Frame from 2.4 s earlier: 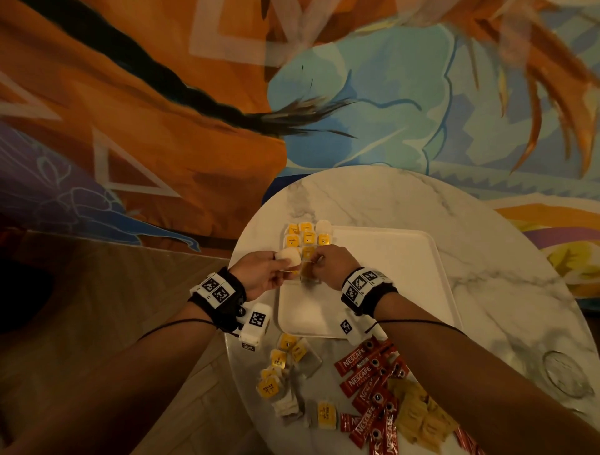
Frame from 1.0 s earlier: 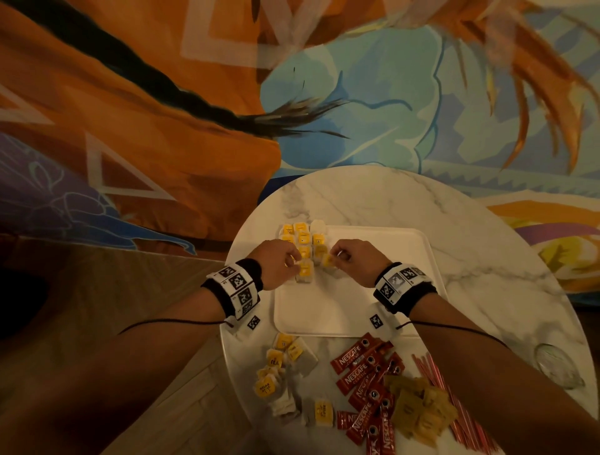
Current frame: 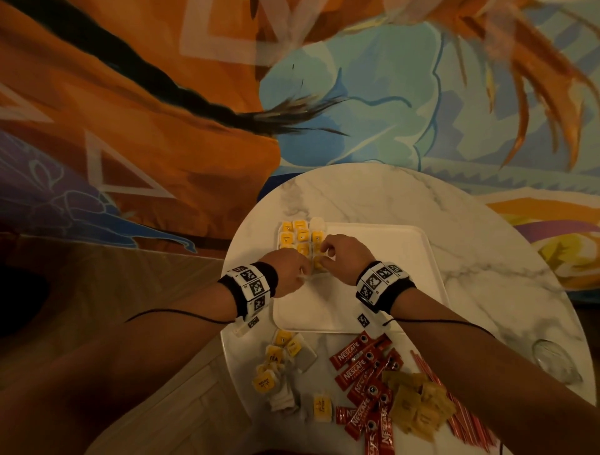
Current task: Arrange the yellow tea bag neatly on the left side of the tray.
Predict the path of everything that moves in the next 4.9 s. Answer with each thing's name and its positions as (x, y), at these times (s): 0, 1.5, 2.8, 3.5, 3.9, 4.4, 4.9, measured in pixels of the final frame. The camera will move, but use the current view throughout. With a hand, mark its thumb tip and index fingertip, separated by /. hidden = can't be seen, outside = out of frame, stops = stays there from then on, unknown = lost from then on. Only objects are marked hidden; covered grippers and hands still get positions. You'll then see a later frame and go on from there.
bunch of yellow tea bags: (278, 369) (287, 361) (266, 312) (256, 307) (263, 301) (273, 298) (278, 294)
yellow tea bag: hidden (299, 356) (303, 282) (283, 278) (285, 278) hidden hidden
left hand: (301, 279)/(307, 274) (289, 384)/(291, 360) (271, 309)/(273, 295) (262, 304)/(262, 290) (270, 299)/(271, 285) (282, 295)/(286, 281) (287, 292)/(293, 283)
right hand: (320, 258)/(322, 252) (313, 367)/(310, 358) (308, 289)/(312, 294) (289, 283)/(296, 283) (288, 276)/(291, 266) (291, 281)/(288, 277) (300, 275)/(294, 275)

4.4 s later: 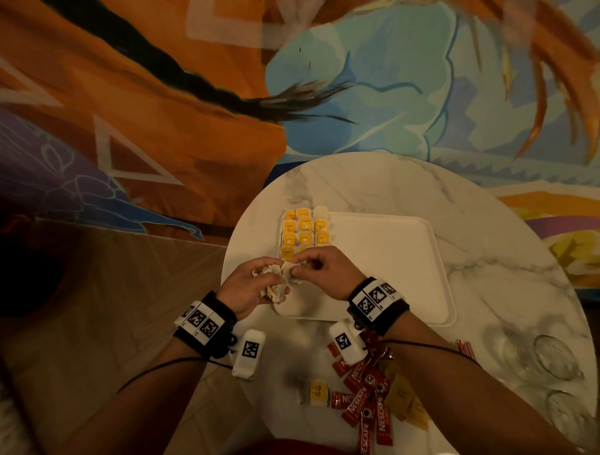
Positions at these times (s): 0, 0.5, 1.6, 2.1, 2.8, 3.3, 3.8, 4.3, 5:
bunch of yellow tea bags: (274, 284) (278, 280) (278, 265) (279, 264) (281, 258) (275, 256) (282, 259) (284, 263) (280, 275)
yellow tea bag: (291, 271) (301, 274) (305, 259) stops
yellow tea bag: hidden hidden hidden (291, 271) (327, 255) (324, 263) hidden hidden hidden
left hand: (282, 282)/(287, 268) (287, 279)/(293, 270) (277, 262)/(281, 249) (290, 261)/(291, 249) (280, 257)/(290, 241) (277, 258)/(283, 241) (297, 260)/(298, 244) (297, 255)/(300, 248) (304, 267)/(304, 265)
right hand: (292, 268)/(289, 264) (300, 263)/(295, 262) (306, 257)/(303, 252) (293, 270)/(291, 263) (334, 257)/(335, 258) (328, 264)/(334, 273) (309, 267)/(296, 250) (308, 266)/(307, 262) (305, 259)/(302, 259)

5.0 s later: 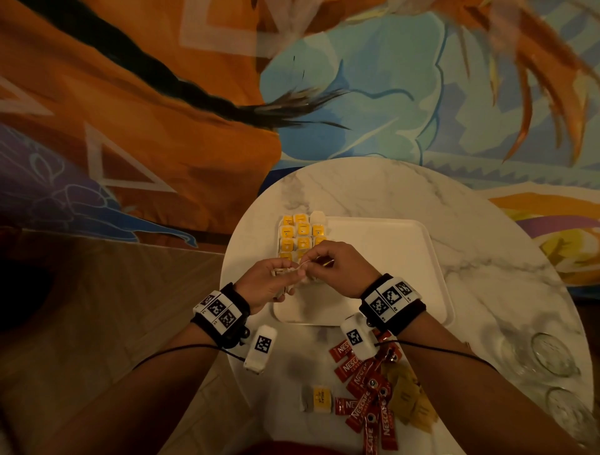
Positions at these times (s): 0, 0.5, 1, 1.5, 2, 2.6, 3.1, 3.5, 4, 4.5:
bunch of yellow tea bags: (280, 281) (280, 286) (253, 278) (261, 287) (274, 281) (278, 293) (284, 287) (276, 283) (281, 295) (281, 295)
yellow tea bag: (301, 268) (303, 262) (294, 285) (284, 281) hidden hidden hidden (291, 282) hidden hidden
yellow tea bag: hidden hidden hidden hidden (288, 266) (306, 261) (306, 269) (312, 271) (301, 275) (306, 266)
left hand: (304, 272)/(303, 271) (298, 273)/(296, 275) (261, 259)/(264, 264) (268, 275)/(271, 262) (281, 283)/(289, 261) (294, 267)/(299, 269) (300, 272)/(300, 272) (288, 262)/(291, 264) (302, 285)/(305, 279) (301, 279)/(301, 280)
right hand: (304, 265)/(302, 264) (304, 266)/(300, 262) (296, 287)/(295, 283) (289, 280)/(292, 278) (288, 270)/(291, 261) (308, 268)/(307, 268) (308, 269)/(306, 267) (316, 267)/(318, 267) (307, 271)/(308, 275) (311, 263)/(312, 268)

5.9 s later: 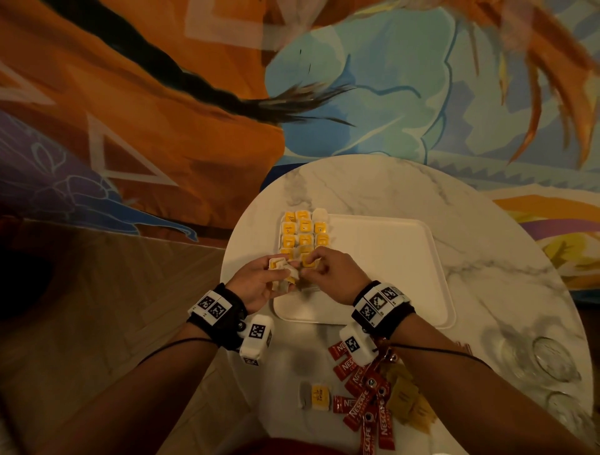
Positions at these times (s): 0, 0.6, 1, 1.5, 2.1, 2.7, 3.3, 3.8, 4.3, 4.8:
bunch of yellow tea bags: (282, 273) (287, 285) (291, 286) (292, 293) (299, 298) (284, 275) (285, 279) (291, 276) (295, 284) (285, 280)
yellow tea bag: hidden (303, 271) (306, 269) (304, 267) (311, 272) (334, 263) (328, 273) hidden hidden hidden
yellow tea bag: hidden hidden hidden hidden hidden hidden hidden (300, 283) (314, 271) (326, 298)
left hand: (288, 273)/(290, 259) (296, 271)/(303, 261) (305, 280)/(311, 264) (305, 276)/(314, 264) (317, 291)/(322, 279) (295, 269)/(295, 259) (285, 278)/(296, 263) (299, 280)/(299, 267) (307, 286)/(310, 275) (286, 294)/(295, 268)
right hand: (303, 270)/(307, 265) (311, 268)/(310, 269) (312, 268)/(310, 260) (312, 270)/(304, 270) (313, 270)/(314, 269) (334, 262)/(334, 259) (328, 274)/(330, 266) (303, 283)/(309, 291) (318, 264)/(316, 264) (326, 292)/(321, 293)

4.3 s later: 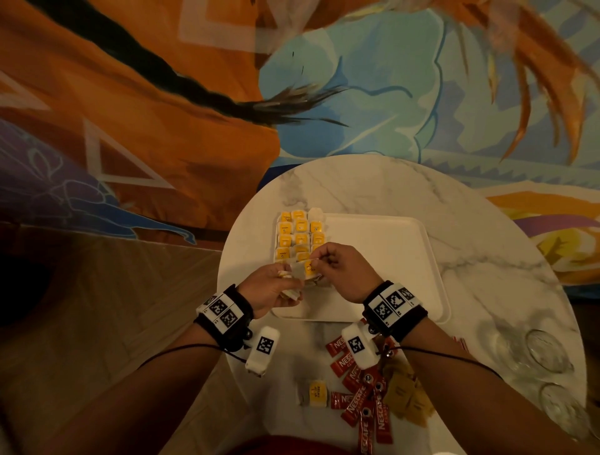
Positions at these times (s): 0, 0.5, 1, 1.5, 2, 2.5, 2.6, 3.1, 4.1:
bunch of yellow tea bags: (292, 282) (281, 279) (284, 278) (286, 276) (282, 267) (280, 264) (280, 264) (276, 276) (291, 280)
yellow tea bag: (309, 269) (322, 296) (324, 284) hidden hidden hidden hidden hidden hidden
yellow tea bag: hidden hidden hidden (300, 278) (301, 273) (313, 269) (314, 273) (304, 284) hidden
left hand: (304, 284)/(306, 273) (283, 292)/(291, 267) (294, 289)/(297, 272) (300, 281)/(302, 271) (297, 282)/(296, 262) (286, 274)/(292, 257) (279, 277)/(289, 260) (281, 277)/(283, 266) (289, 287)/(290, 274)
right hand: (314, 262)/(312, 262) (322, 289)/(317, 290) (323, 283)/(320, 279) (302, 287)/(300, 270) (304, 281)/(304, 275) (320, 272)/(322, 273) (320, 274)/(324, 276) (311, 285)/(315, 288) (299, 281)/(301, 291)

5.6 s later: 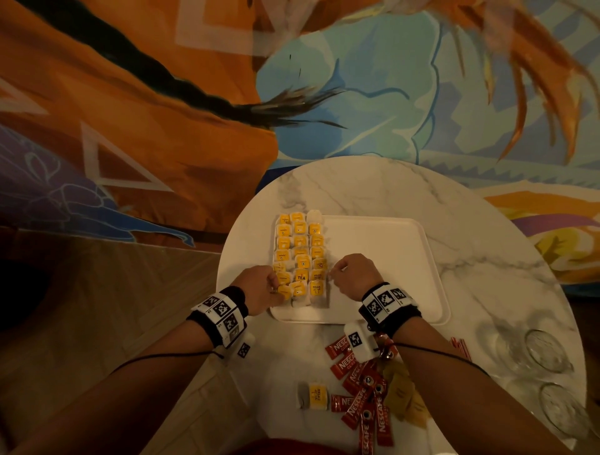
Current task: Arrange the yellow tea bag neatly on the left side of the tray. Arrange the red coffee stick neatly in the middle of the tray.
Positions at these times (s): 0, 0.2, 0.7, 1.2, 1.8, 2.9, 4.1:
yellow tea bag: (317, 396) (317, 396) (317, 396) (317, 396) (317, 396) (287, 302) (286, 302)
red Nescafe coffee stick: (338, 347) (338, 347) (338, 347) (338, 347) hidden hidden (353, 341)
left hand: (284, 301)/(277, 288) (283, 300)/(276, 287) (282, 297)/(275, 285) (283, 297)/(278, 289) (313, 399)/(306, 373) (286, 312)/(280, 315) (356, 365)/(351, 336)
right hand: (334, 271)/(333, 280) (327, 274)/(325, 284) (326, 258)/(324, 268) (326, 249)/(328, 237) (320, 332)/(318, 327) (291, 301)/(286, 301) (377, 333)/(369, 317)

